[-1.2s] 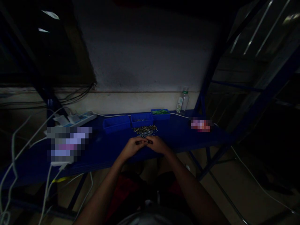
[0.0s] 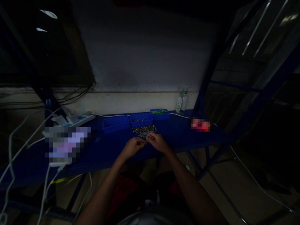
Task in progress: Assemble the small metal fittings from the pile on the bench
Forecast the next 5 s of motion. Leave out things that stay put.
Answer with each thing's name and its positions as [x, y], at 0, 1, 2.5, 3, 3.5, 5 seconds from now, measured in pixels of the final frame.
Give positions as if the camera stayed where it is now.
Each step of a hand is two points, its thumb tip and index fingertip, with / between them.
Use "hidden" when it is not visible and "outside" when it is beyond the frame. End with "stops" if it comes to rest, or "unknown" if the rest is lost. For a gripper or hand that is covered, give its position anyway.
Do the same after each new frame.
left hand: [146, 144]/[147, 144] [143, 138]/[143, 139] [137, 119]/[134, 116] [138, 140]/[139, 139] [138, 140]/[140, 139] [141, 144]/[144, 142]

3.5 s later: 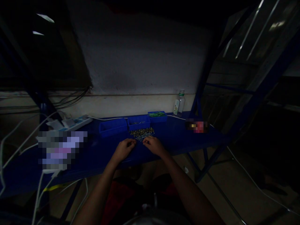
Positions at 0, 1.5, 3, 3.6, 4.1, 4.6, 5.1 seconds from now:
left hand: [135, 143]/[137, 142] [138, 147]/[141, 145] [136, 145]/[137, 145] [139, 146]/[140, 144] [138, 145]/[139, 145] [140, 147]/[142, 146] [142, 145]/[144, 144]

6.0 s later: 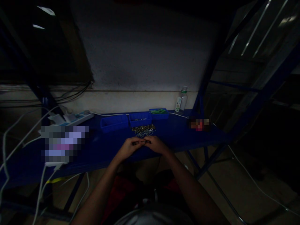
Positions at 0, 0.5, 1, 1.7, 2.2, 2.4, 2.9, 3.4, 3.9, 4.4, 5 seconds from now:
left hand: [144, 143]/[146, 143] [143, 142]/[146, 142] [142, 144]/[144, 143] [143, 143]/[145, 141] [140, 139]/[141, 138] [141, 140]/[142, 140] [142, 140]/[143, 140] [140, 139]/[141, 140] [141, 141]/[143, 141] [141, 140]/[142, 140] [144, 143]/[144, 143]
right hand: [143, 144]/[145, 145] [143, 144]/[145, 145] [146, 138]/[145, 138] [145, 142]/[144, 144] [144, 142]/[143, 142] [144, 140]/[143, 140] [145, 139]/[144, 139] [145, 139]/[145, 140] [143, 144]/[143, 145] [145, 139]/[144, 139] [143, 143]/[142, 141]

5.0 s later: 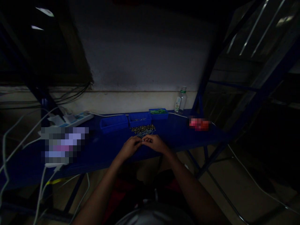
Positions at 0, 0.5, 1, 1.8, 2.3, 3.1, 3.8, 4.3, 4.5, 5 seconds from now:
left hand: [143, 143]/[144, 144] [140, 139]/[141, 140] [140, 140]/[141, 140] [137, 118]/[135, 117] [137, 140]/[139, 138] [137, 141]/[140, 140] [141, 143]/[141, 143] [139, 143]/[139, 143] [139, 142]/[139, 142] [138, 140]/[139, 141]
right hand: [143, 143]/[142, 141] [143, 142]/[143, 142] [144, 140]/[145, 138] [148, 137]/[147, 136] [147, 137]/[146, 134] [148, 135]/[147, 136] [145, 143]/[140, 141] [143, 144]/[139, 141] [144, 142]/[141, 139] [156, 135]/[153, 136]

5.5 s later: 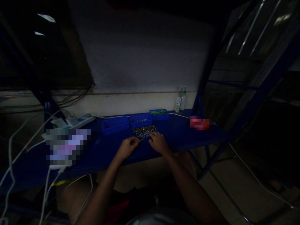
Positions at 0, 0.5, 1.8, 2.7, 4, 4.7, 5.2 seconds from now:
right hand: [150, 139]/[148, 137] [150, 139]/[147, 137] [146, 141]/[145, 142] stops

